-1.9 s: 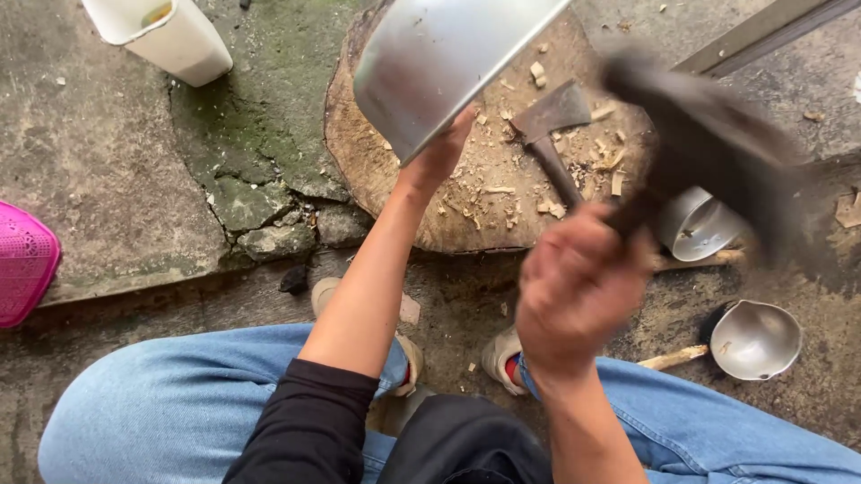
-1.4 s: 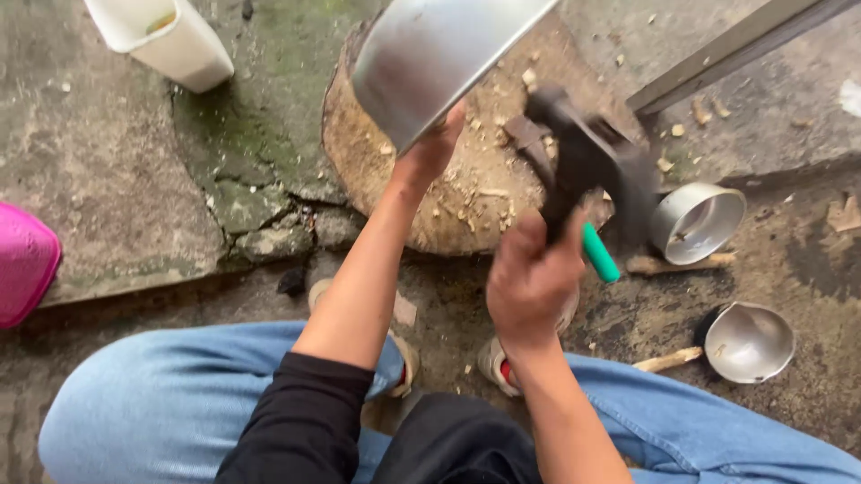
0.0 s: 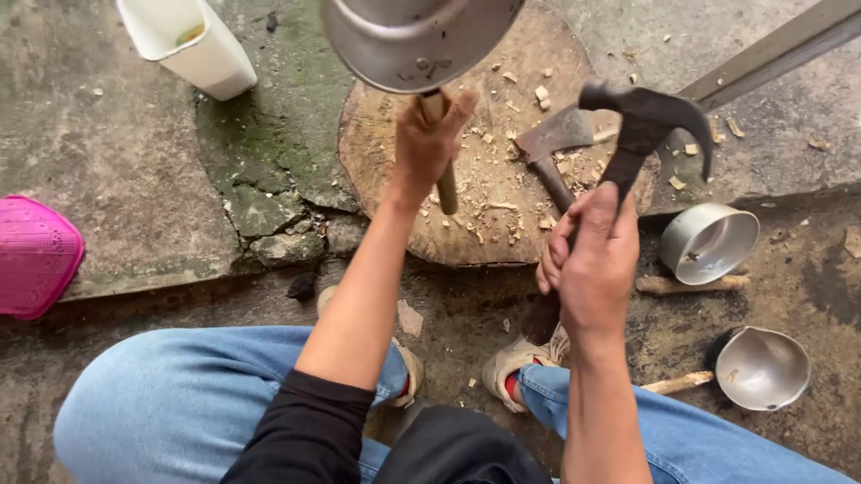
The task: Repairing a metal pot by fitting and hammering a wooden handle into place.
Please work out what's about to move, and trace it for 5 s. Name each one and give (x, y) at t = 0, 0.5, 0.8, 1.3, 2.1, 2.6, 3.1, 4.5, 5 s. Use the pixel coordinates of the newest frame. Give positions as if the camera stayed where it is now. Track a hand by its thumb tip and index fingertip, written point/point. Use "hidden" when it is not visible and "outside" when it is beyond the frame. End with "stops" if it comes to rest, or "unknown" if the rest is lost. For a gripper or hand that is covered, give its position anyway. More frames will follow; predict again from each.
large aluminium pot with wooden handle: (421, 34) (417, 93) (413, 96) (422, 87) (493, 96) (494, 93) (496, 108) (458, 105) (448, 92)
black claw hammer: (619, 175) (578, 190) (546, 188) (573, 178) (549, 182) (550, 183) (537, 184) (525, 187) (530, 187)
left hand: (472, 102)/(461, 128) (477, 125)/(470, 153) (478, 125)/(471, 149) (475, 135)/(465, 159) (488, 146)/(484, 158) (489, 148)/(480, 154) (484, 144)/(477, 150) (472, 131)/(477, 130) (485, 138)/(483, 123)
right hand: (603, 191)/(571, 214) (582, 192)/(540, 222) (540, 193)/(504, 224) (564, 179)/(537, 220) (537, 194)/(544, 201) (529, 202)/(543, 208) (518, 200)/(535, 204) (515, 207)/(528, 210) (517, 200)/(521, 207)

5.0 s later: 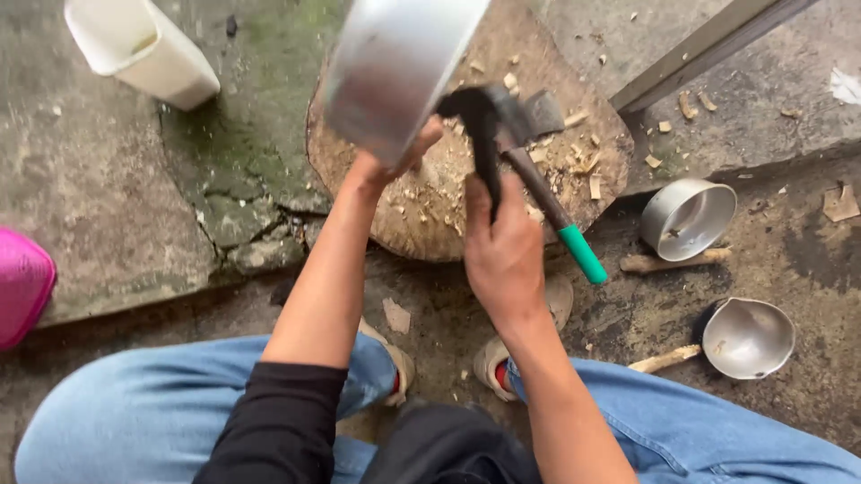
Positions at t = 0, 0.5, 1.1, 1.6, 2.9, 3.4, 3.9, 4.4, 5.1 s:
large aluminium pot with wooden handle: (401, 70) (352, 6) (652, 101) (726, 115) (705, 147) (713, 149) stops
black claw hammer: (486, 161) (542, 165) outside (757, 279) (707, 187) (670, 184) (696, 182) (669, 170) (679, 168)
left hand: (444, 115)/(441, 99) (395, 133)/(374, 133) (541, 173)/(527, 157) (620, 134)/(607, 118) (614, 144)/(599, 127) stops
right hand: (472, 177)/(480, 184) (529, 164)/(518, 195) outside (753, 279)/(736, 291) (707, 177)/(685, 196) (684, 174)/(685, 182) (688, 173)/(702, 174) (672, 170)/(690, 177) (677, 174)/(703, 183)

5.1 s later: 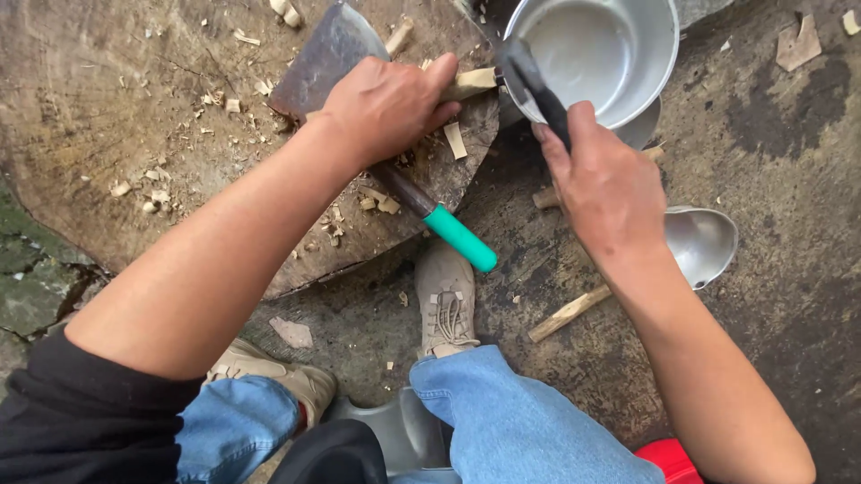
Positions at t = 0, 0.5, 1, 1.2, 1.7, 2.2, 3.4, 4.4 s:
large aluminium pot with wooden handle: (588, 54) (596, 53) outside outside hidden hidden hidden hidden
black claw hammer: (549, 108) (539, 122) (550, 233) (517, 207) (485, 288) stops
left hand: (459, 102)/(428, 77) (458, 97)/(426, 75) (453, 58)/(422, 34) (471, 98)/(432, 52) outside outside outside outside
right hand: (541, 130)/(580, 129) (531, 138)/(571, 134) (535, 250)/(546, 256) (506, 223)/(521, 218) outside unknown

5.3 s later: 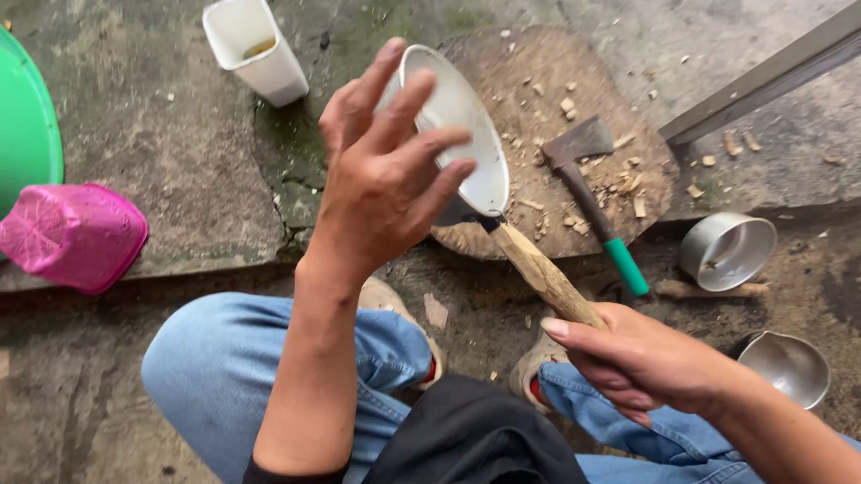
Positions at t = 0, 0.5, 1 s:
large aluminium pot with wooden handle: (460, 141) (448, 215) (447, 174)
left hand: (469, 162)/(455, 138) (467, 173)/(432, 191) (461, 170)/(421, 186)
right hand: (558, 316)/(614, 356) (565, 370)/(608, 386) (570, 375)/(599, 382)

